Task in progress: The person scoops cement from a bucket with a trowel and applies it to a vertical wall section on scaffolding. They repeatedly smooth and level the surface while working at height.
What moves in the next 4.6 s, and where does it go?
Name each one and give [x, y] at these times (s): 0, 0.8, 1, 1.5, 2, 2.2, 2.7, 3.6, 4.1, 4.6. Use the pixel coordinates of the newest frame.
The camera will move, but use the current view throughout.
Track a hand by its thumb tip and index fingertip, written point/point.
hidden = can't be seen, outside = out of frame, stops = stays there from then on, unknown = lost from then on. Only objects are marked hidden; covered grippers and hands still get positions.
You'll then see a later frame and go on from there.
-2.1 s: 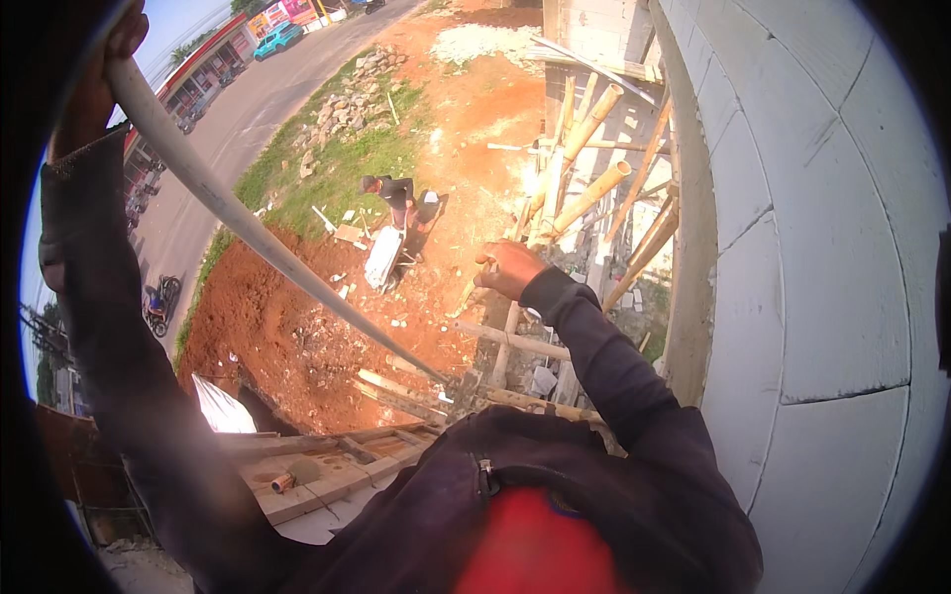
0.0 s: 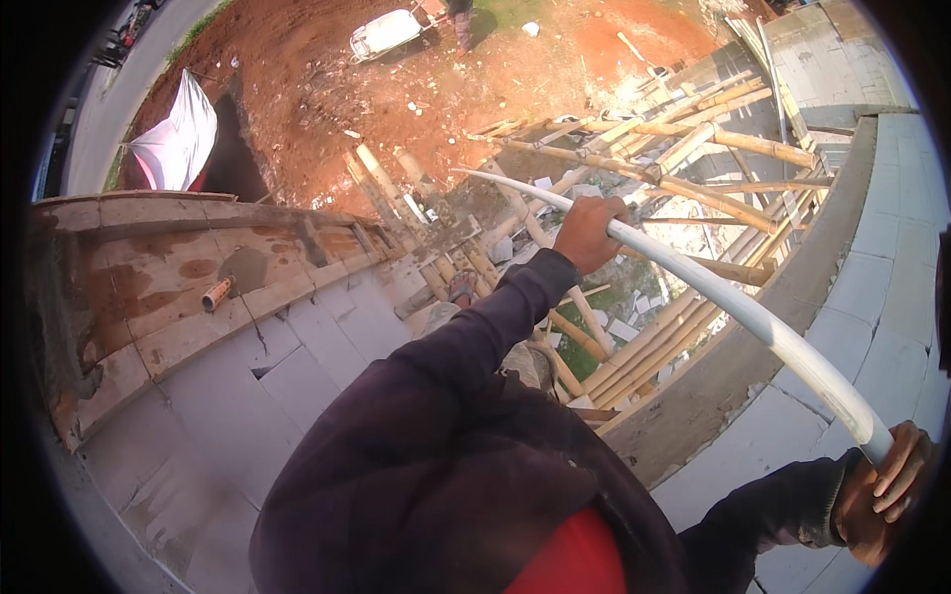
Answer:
long white pole: [698, 278] [627, 298] [610, 293] [612, 304] [609, 301] [601, 296] [589, 299] hidden [715, 370] [720, 367]
cement bucket with wire handle: hidden hidden hidden [483, 168] [476, 172] [474, 172] [465, 165] [453, 220] [447, 254] [386, 304]
left hand: [623, 234]/[620, 224] [581, 264]/[571, 260] [569, 262]/[559, 259] [561, 257]/[549, 253] [545, 256]/[533, 251] [533, 253]/[528, 249] [542, 254]/[534, 252] [893, 435]/[898, 366] [561, 294]/[559, 284] [615, 288]/[603, 288]

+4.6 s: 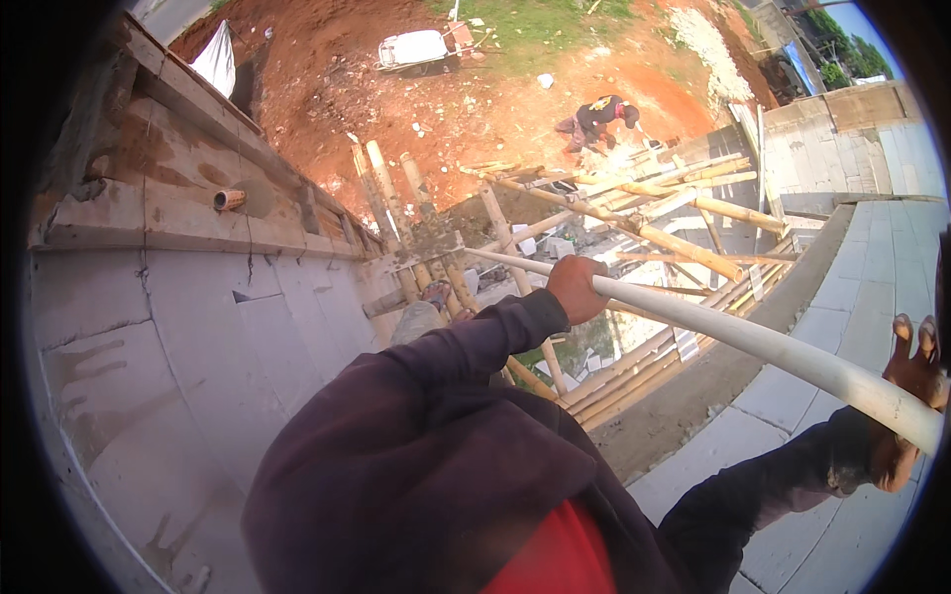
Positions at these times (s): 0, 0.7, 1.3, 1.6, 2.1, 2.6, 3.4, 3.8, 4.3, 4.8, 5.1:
long white pole: [706, 322] [667, 352] [682, 273] [666, 160] [777, 149] [783, 195] [695, 355] [652, 326] [586, 293] [577, 312] [590, 333]
cement bucket with wire handle: [434, 238] [445, 234] [431, 231] [435, 232] [525, 209] [530, 215] [522, 288] [466, 268] [409, 265] stops
left hand: [608, 287]/[597, 287] [573, 298]/[600, 262] [540, 208]/[532, 219] [557, 153]/[547, 170] unknown
right hand: [920, 409]/[922, 367] [600, 307]/[605, 316] [557, 220]/[577, 244] [623, 136]/[660, 175] [583, 137]/[607, 67] [752, 143]/[727, 165] [912, 411]/[886, 401] [853, 350]/[818, 376] [598, 287]/[631, 308] [554, 322]/[587, 329] [551, 336]/[572, 347]

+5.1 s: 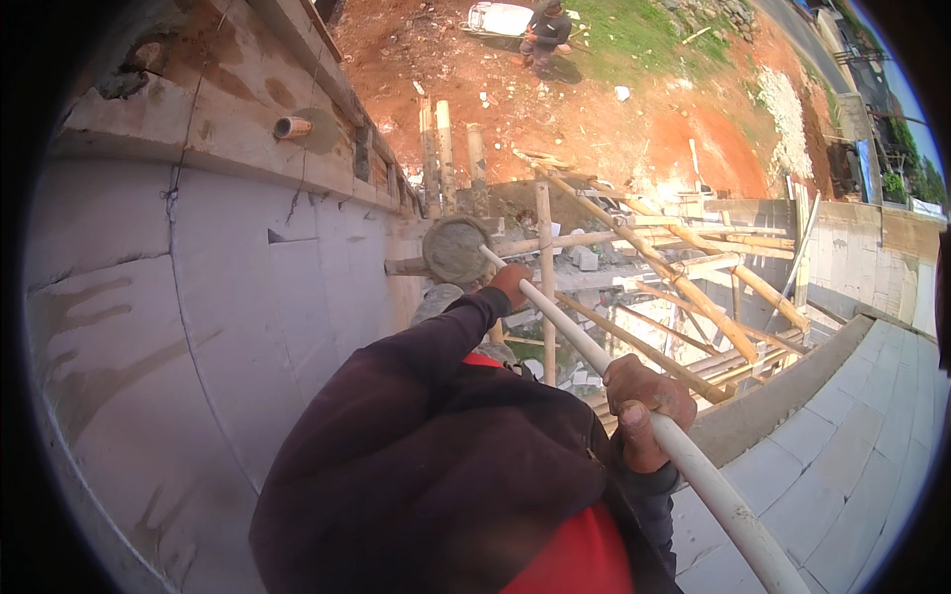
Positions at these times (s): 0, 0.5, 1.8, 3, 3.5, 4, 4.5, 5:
long white pole: [624, 383] [615, 402] [729, 363] [720, 399] [759, 401] [744, 419] [681, 432] [682, 432]
left hand: [540, 288]/[524, 286] [541, 297]/[528, 291] [575, 296]/[572, 287] [573, 302]/[570, 288] [600, 290]/[595, 281] [609, 295]/[609, 286] [574, 294]/[577, 277] [448, 258]/[438, 255]
right hand: [632, 414]/[633, 417] [615, 415]/[615, 422] [910, 446]/[892, 449] [882, 503]/[867, 499] [896, 478]/[880, 470] [870, 529]/[859, 517] [699, 395]/[689, 404] [665, 372]/[659, 375]

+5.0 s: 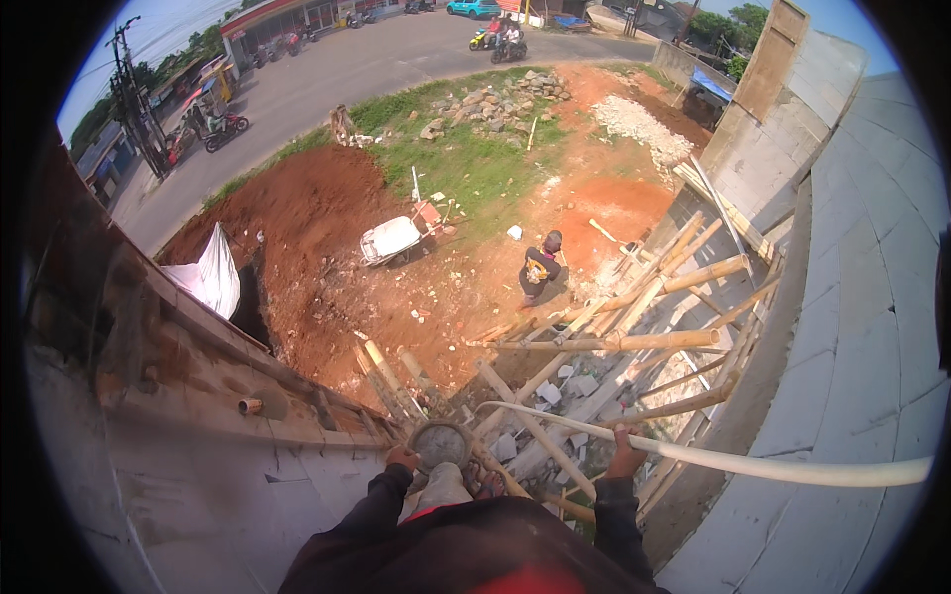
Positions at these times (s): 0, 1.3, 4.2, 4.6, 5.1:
long white pole: [684, 453] [384, 464] stops
cement bucket with wire handle: [440, 445] [440, 445] [454, 444] [474, 406] [453, 376]
left hand: [421, 458]/[414, 459] [208, 433]/[193, 419] unknown
right hand: [622, 426]/[621, 431] [592, 443]/[606, 434] [443, 448]/[453, 456] [464, 407]/[480, 411] [444, 366]/[466, 370]

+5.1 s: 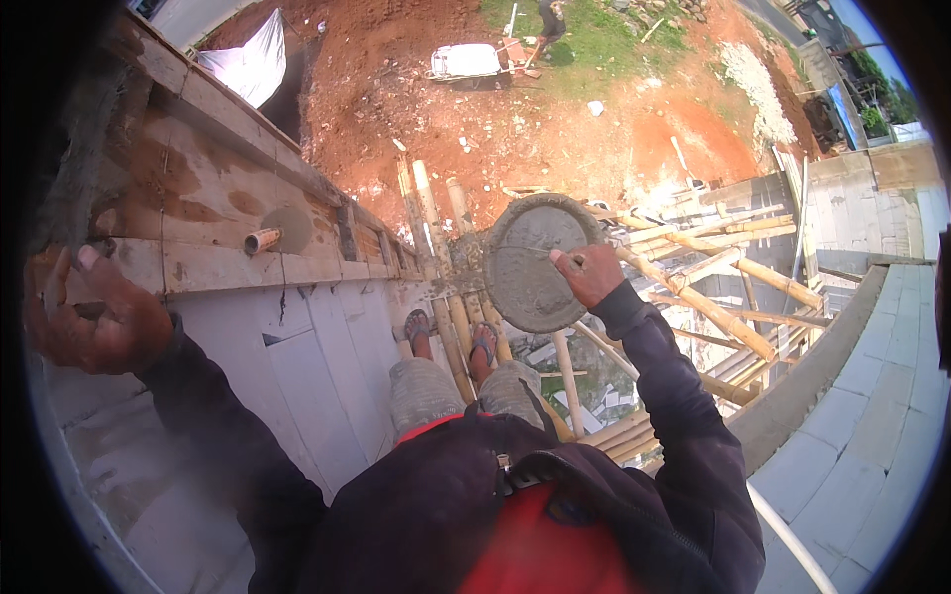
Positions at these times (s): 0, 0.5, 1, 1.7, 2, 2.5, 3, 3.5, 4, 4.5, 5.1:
cement bucket with wire handle: [544, 264] [514, 285] [453, 180] hidden hidden hidden hidden hidden [146, 25] hidden hidden
round-bladed trowel with orange handle: [279, 233] [279, 233] [279, 233] [279, 233] [279, 233] [279, 233] [279, 233] [279, 233] [279, 233] [278, 213] outside
left hand: [93, 243]/[81, 242] [589, 275]/[573, 294] unknown
right hand: [550, 257]/[569, 268] [687, 253]/[665, 233] [462, 199]/[386, 200] unknown

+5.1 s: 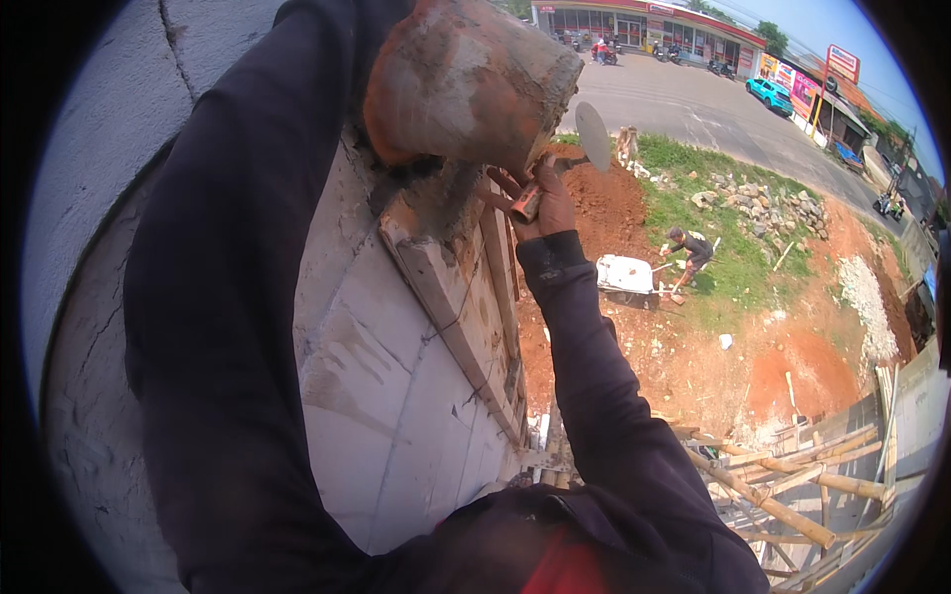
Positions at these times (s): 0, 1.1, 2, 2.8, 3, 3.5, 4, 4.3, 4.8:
cement bucket with wire handle: [468, 86] [465, 81] [463, 83] [455, 79] [448, 77] [452, 79] [452, 77] [449, 77] [442, 71]
round-bladed trowel with orange handle: [572, 156] [599, 102] [597, 104] [613, 102] [618, 103] [611, 98] [617, 101] [621, 108] [628, 91]
right hand: [547, 159]/[527, 158] [556, 118]/[531, 110] [551, 121]/[526, 120] [546, 115]/[520, 113] [541, 117]/[526, 116] [545, 115]/[519, 116] [543, 113]/[538, 108] [540, 112]/[537, 111] [539, 99]/[526, 105]

